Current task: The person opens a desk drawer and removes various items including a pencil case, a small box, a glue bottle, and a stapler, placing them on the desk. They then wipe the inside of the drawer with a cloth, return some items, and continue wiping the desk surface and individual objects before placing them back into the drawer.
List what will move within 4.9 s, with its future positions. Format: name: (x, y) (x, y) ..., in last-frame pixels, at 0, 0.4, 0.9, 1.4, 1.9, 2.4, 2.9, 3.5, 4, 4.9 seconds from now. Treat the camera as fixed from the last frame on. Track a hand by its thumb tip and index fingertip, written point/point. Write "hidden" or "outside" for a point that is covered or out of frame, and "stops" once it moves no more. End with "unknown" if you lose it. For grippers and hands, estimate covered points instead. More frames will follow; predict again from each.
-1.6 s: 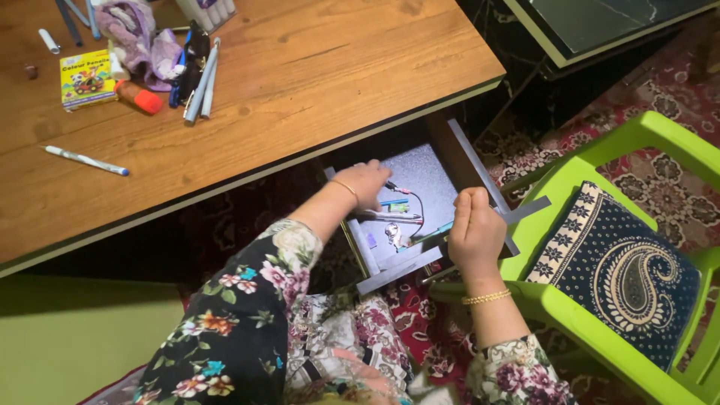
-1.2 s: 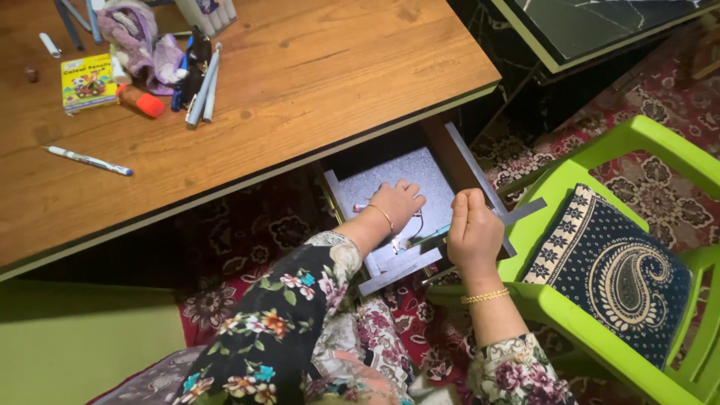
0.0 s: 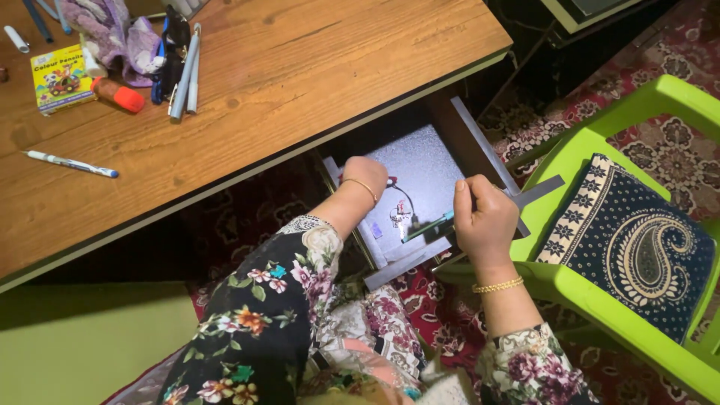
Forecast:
bunch of pens with a short black cable: (389, 183) (409, 186) (401, 158) (389, 152) (412, 175) (285, 8) outside outside (362, 69) (402, 216)
pink and white paper scrap: hidden hidden hidden hidden hidden (320, 59) (180, 36) (194, 48) (206, 58) (206, 58)
left hand: (372, 178)/(372, 179) (401, 200)/(399, 184) (392, 160)/(391, 162) (372, 156)/(373, 156) (394, 173)/(394, 173) (312, 40)/(298, 26) (172, 20)/(151, 15) outside (384, 82)/(385, 70) (382, 220)/(385, 210)

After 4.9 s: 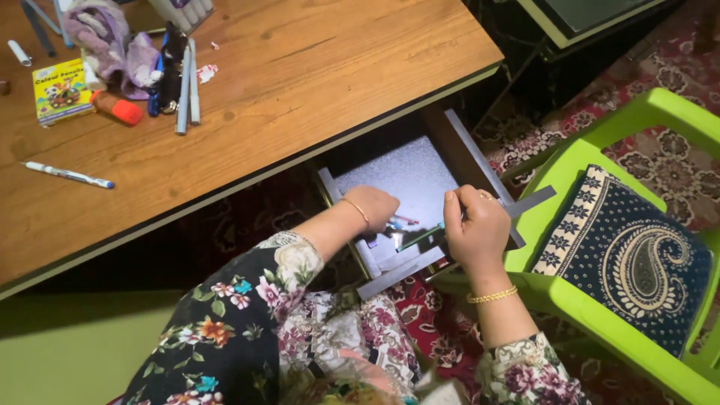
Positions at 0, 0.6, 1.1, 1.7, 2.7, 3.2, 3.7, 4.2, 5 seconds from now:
purple and white cloth: (112, 47) (112, 47) (112, 47) (112, 47) (112, 47) outside (346, 43) (405, 149) (379, 187)
bunch of pens with a short black cable: (399, 223) (376, 212) (383, 201) (352, 133) (96, 138) (110, 145) (129, 135) (212, 112) (242, 127)
small silver keys: hidden hidden hidden (388, 150) (151, 133) (160, 143) hidden hidden (261, 145)
short blue stick: hidden hidden hidden hidden hidden (122, 166) (135, 146) (215, 140) (235, 153)
left hand: (380, 227)/(383, 217) (402, 228)/(417, 219) (394, 236)/(406, 224) (377, 166)/(371, 148) (128, 129)/(124, 137) (144, 140)/(135, 145) (155, 134)/(141, 138) (231, 121)/(215, 119) (247, 138)/(231, 125)
right hand: (451, 192)/(455, 206) (452, 192)/(455, 205) (452, 190)/(456, 204) (453, 192)/(459, 204) (127, 64)/(127, 50) outside (383, 47)/outside (409, 165)/(410, 149) (337, 140)/(338, 122)

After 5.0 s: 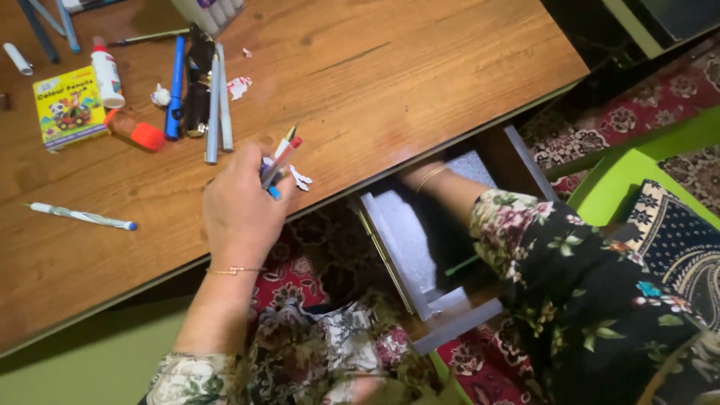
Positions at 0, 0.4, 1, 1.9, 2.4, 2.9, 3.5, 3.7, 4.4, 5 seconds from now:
purple and white cloth: (419, 214) (403, 235) (463, 217) (437, 258) (414, 265) (420, 271) (476, 185) (458, 48) (474, 201) (547, 250)
long teal pen: (464, 264) (464, 264) (464, 264) (464, 264) (464, 264) (464, 264) (464, 264) (464, 264) (464, 264) (444, 292)
bunch of pens with a short black cable: (281, 160) (294, 194) (298, 227) (276, 231) (266, 236) (241, 236) (242, 236) (240, 241) (234, 233) (231, 241)
short blue stick: (273, 192) (270, 187) (272, 189) (277, 187) (275, 186) (279, 184) stops
right hand: (370, 153)/(370, 132) (410, 240)/(394, 240) (459, 254)/(447, 191) (425, 253)/(408, 234) (423, 288)/(402, 262) (423, 287)/(405, 249) (491, 180)/(471, 174) (486, 41)/outside (492, 166)/(480, 167) (461, 279)/(471, 290)

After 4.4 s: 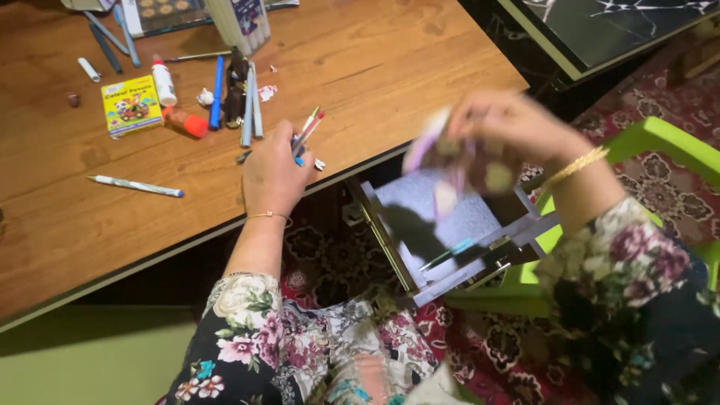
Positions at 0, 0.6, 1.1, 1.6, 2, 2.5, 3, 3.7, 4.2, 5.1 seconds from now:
purple and white cloth: (456, 163) (519, 219) (485, 232) (282, 197) (281, 177) (312, 166) (327, 130) (350, 152) (315, 210) (404, 181)
white pen with blue end: (137, 186) (137, 186) (137, 186) (137, 186) (137, 186) (137, 186) (156, 192) (202, 169) (329, 254) (248, 145)
long teal pen: (449, 254) (438, 264) (424, 209) (217, 152) (174, 135) (164, 156) (164, 156) (164, 156) (164, 156) (217, 150)
bunch of pens with a short black cable: (306, 133) (309, 132) (280, 104) (163, 100) (143, 104) (175, 120) (144, 125) stops
small silver keys: (319, 164) (319, 165) (309, 133) hidden hidden hidden hidden hidden hidden hidden
short blue stick: (299, 162) (301, 161) (289, 124) hidden hidden hidden hidden hidden hidden hidden
left hand: (306, 151)/(294, 143) (306, 150)/(294, 144) (300, 118)/(280, 105) (195, 113)/(179, 108) (165, 104)/(152, 96) (148, 102)/(143, 100) (142, 178)/(156, 168) (214, 174)/(215, 169) (334, 252)/(332, 246) (231, 146)/(243, 136)
right hand: (466, 134)/(457, 137) (451, 253)/(461, 262) (455, 215)/(448, 213) (251, 162)/(259, 147) (217, 139)/(219, 133) (285, 125)/(289, 116) (315, 122)/(335, 110) (359, 138)/(361, 115) (338, 203)/(330, 195) (454, 155)/(416, 138)

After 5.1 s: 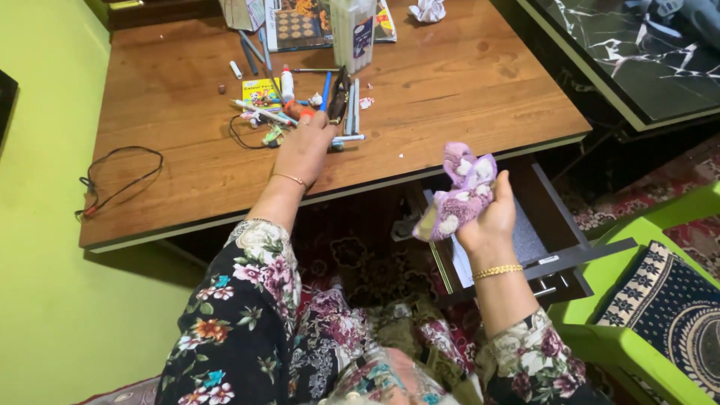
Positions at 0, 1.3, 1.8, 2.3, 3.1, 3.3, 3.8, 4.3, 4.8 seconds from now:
purple and white cloth: (459, 191) (408, 287) (499, 246) (540, 273) (517, 268) (500, 283) (537, 171) (544, 208) (550, 116)
white pen with blue end: (343, 138) (384, 243) (342, 221) (504, 278) (500, 270) (500, 268) (493, 205) (485, 199) (487, 183)
long teal pen: (321, 138) (384, 235) (377, 274) (473, 278) (467, 277) (465, 277) (459, 218) (455, 217) (454, 211)
left hand: (323, 141)/(334, 136) (389, 217)/(391, 219) (361, 192)/(366, 197) (480, 298)/(462, 284) (474, 298)/(461, 287) (472, 300)/(460, 289) (456, 225)/(447, 219) (453, 225)/(444, 219) (446, 220)/(443, 214)
right hand: (507, 174)/(475, 157) (396, 225)/(400, 228) (514, 243)/(517, 221) (554, 271)/(549, 251) (520, 269)/(518, 255) (499, 283)/(501, 274) (564, 144)/(550, 143) (558, 212)/(553, 204) (564, 122)/(567, 106)

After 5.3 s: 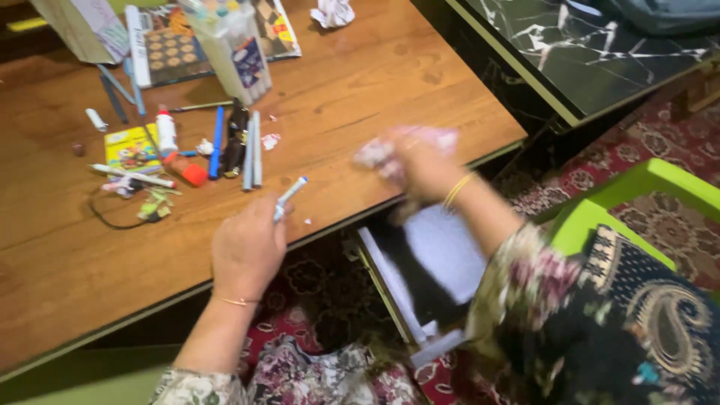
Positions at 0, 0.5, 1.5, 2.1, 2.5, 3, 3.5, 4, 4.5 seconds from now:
purple and white cloth: (394, 155) (406, 66) (298, 162) (305, 122) (454, 103) (281, 231) (371, 247) (418, 240) hidden
white pen with blue end: (290, 192) (294, 191) (230, 188) (233, 188) (237, 189) (234, 185) (230, 187) (324, 188) (334, 177)
long teal pen: (278, 213) (219, 283) (172, 299) (173, 297) (179, 295) (179, 287) (170, 293) (240, 268) (254, 265)
pink and white paper scrap: (270, 141) (270, 141) (270, 141) (280, 93) (287, 94) (287, 94) (287, 94) (287, 94) hidden
left hand: (284, 211)/(275, 212) (282, 212)/(275, 210) (224, 216)/(215, 210) (225, 217)/(216, 213) (229, 213)/(221, 211) (230, 211)/(217, 200) (223, 214)/(212, 205) (311, 207)/(305, 203) (317, 198)/(315, 199)
right hand: (401, 178)/(384, 157) (367, 59)/(380, 40) (306, 151)/(284, 149) (307, 112)/(293, 113) (448, 79)/(450, 52) (309, 232)/(299, 207) (380, 260)/(368, 242) (418, 266)/(408, 226) (373, 206)/(369, 191)

